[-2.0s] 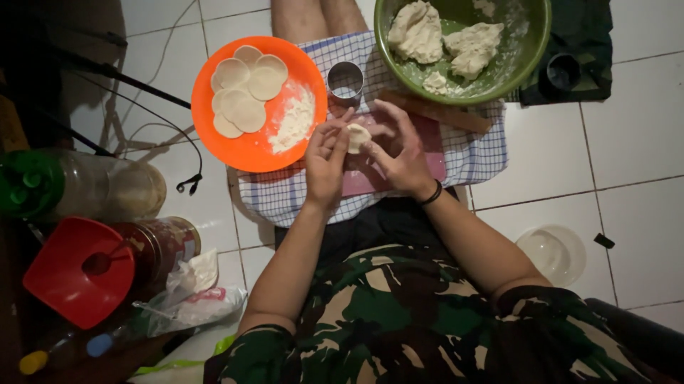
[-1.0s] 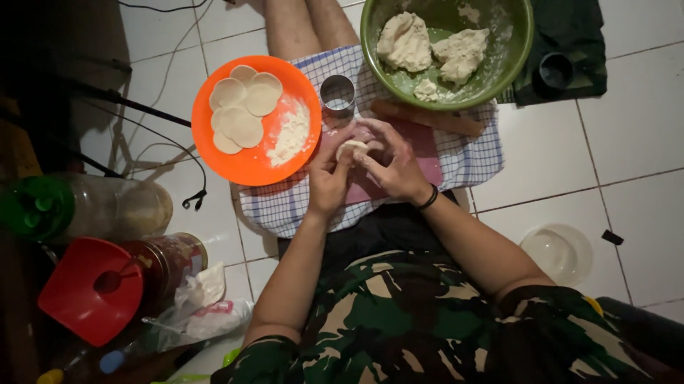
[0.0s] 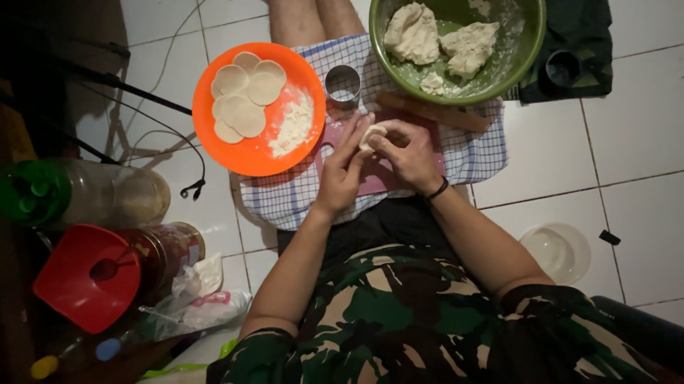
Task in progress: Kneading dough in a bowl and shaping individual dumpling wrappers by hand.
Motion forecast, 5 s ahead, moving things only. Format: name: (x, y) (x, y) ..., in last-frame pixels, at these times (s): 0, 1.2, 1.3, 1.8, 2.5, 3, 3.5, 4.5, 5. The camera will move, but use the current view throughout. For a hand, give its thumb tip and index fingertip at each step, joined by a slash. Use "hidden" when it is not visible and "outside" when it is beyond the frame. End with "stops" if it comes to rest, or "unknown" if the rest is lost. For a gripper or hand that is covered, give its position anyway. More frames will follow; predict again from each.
small piece of white dough: (373, 138) (364, 140) (363, 137) (365, 134) (379, 140) (381, 124) (378, 119) (382, 138) (380, 134)
left hand: (371, 149)/(371, 119) (372, 154)/(363, 129) (370, 147)/(361, 125) (370, 142)/(366, 122) (358, 136)/(359, 121) stops
right hand: (371, 141)/(373, 130) (374, 134)/(365, 128) (365, 146)/(359, 124) (369, 137)/(364, 116) (375, 141)/(366, 130) (380, 126)/(373, 108) (378, 122)/(376, 97) (377, 137)/(370, 133) (368, 142)/(367, 125)

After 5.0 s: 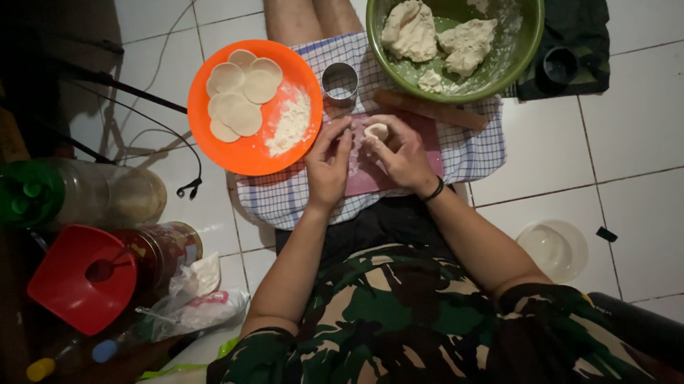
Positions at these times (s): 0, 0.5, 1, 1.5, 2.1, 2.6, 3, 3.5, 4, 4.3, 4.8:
small piece of white dough: (376, 132) (384, 106) (355, 121) (353, 129) (375, 123) (388, 120) (390, 122) (379, 133) (363, 140) stops
left hand: (350, 135)/(351, 118) (331, 127)/(332, 105) (327, 132)/(326, 106) (330, 131)/(333, 107) (330, 132)/(332, 106) (332, 132)/(335, 106) (333, 133)/(340, 109) (368, 153)/(370, 120) (372, 155)/(365, 134) (364, 148)/(366, 139) (364, 147)/(360, 130)
right hand: (365, 140)/(364, 123) (398, 107)/(382, 86) (353, 132)/(351, 118) (352, 139)/(345, 133) (393, 133)/(373, 125) (403, 135)/(395, 117) (395, 134)/(389, 126) (393, 140)/(383, 121) (368, 140)/(364, 127) (371, 149)/(365, 135) (365, 146)/(366, 129)

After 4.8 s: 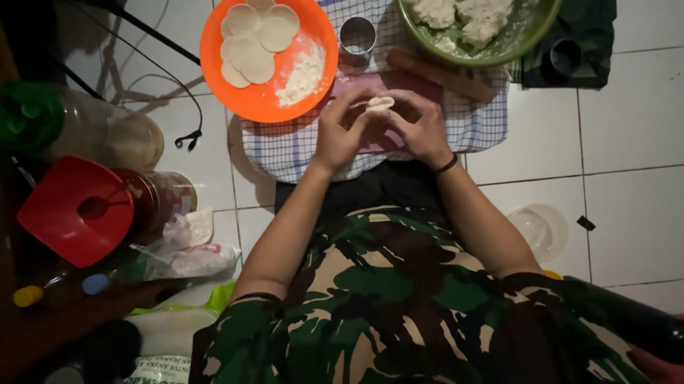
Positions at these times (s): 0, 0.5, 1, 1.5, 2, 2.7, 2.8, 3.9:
small piece of white dough: (381, 103) (384, 99) (259, 68) (256, 66) (262, 65) (275, 67) (286, 67) (309, 71)
left hand: (379, 110)/(377, 91) (385, 107)/(382, 103) (264, 74)/(256, 63) (258, 72)/(254, 64) (258, 70)/(256, 62) (271, 71)/(269, 62) (282, 72)/(279, 62) (307, 75)/(305, 66)
right hand: (379, 111)/(382, 92) (384, 105)/(383, 97) (311, 79)/(310, 59) (306, 84)/(311, 89) (306, 84)/(306, 82) (360, 85)/(352, 76) (368, 91)/(361, 85) (397, 104)/(393, 98)

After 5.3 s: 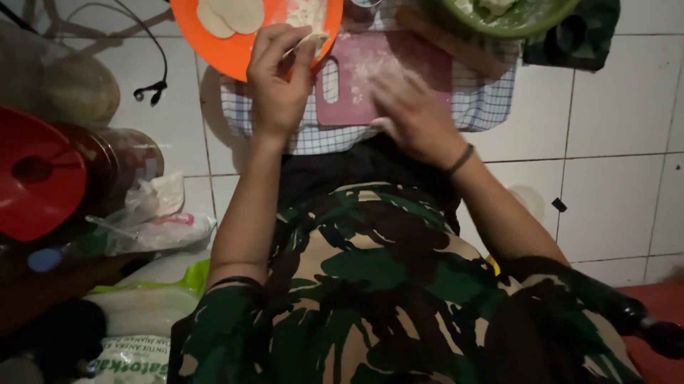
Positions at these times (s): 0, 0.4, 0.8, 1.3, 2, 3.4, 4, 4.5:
small piece of white dough: (315, 42) (320, 40) (278, 25) (244, 26) (247, 25) (255, 28) (308, 28) (357, 39)
left hand: (314, 46)/(313, 33) (318, 44)/(316, 35) (274, 29)/(272, 16) (238, 31)/(236, 19) (243, 28)/(241, 18) (247, 30)/(249, 23) (301, 32)/(301, 18) (361, 34)/(361, 25)
right hand: (374, 122)/(371, 87) (353, 133)/(353, 81) (370, 76)/(367, 66) (292, 45)/(289, 44) (392, 77)/(389, 69) (361, 137)/(380, 87) (353, 58)/(359, 25) (358, 59)/(361, 22)

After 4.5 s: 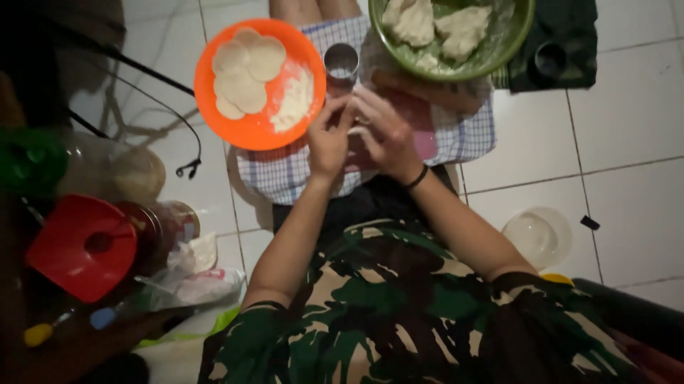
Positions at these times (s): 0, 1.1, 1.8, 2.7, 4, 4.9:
left hand: (357, 107)/(357, 101) (357, 115)/(356, 109) (359, 111)/(354, 103) (350, 108)/(346, 109) (357, 110)/(323, 81) (356, 111)/(323, 87)
right hand: (356, 125)/(351, 99) (367, 125)/(363, 118) (359, 106)/(359, 100) (352, 125)/(346, 99) (355, 120)/(356, 106) (352, 126)/(355, 109)

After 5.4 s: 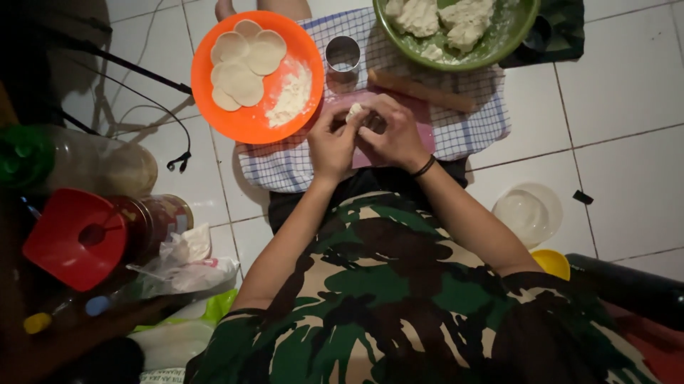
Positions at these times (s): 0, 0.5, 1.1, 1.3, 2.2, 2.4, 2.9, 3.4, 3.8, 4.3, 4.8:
left hand: (364, 112)/(353, 105) (368, 109)/(362, 100) (364, 110)/(364, 100) (366, 113)/(361, 103) (368, 110)/(366, 97) (369, 110)/(365, 98) (367, 113)/(364, 100) (368, 114)/(364, 101) (369, 114)/(365, 102) stops

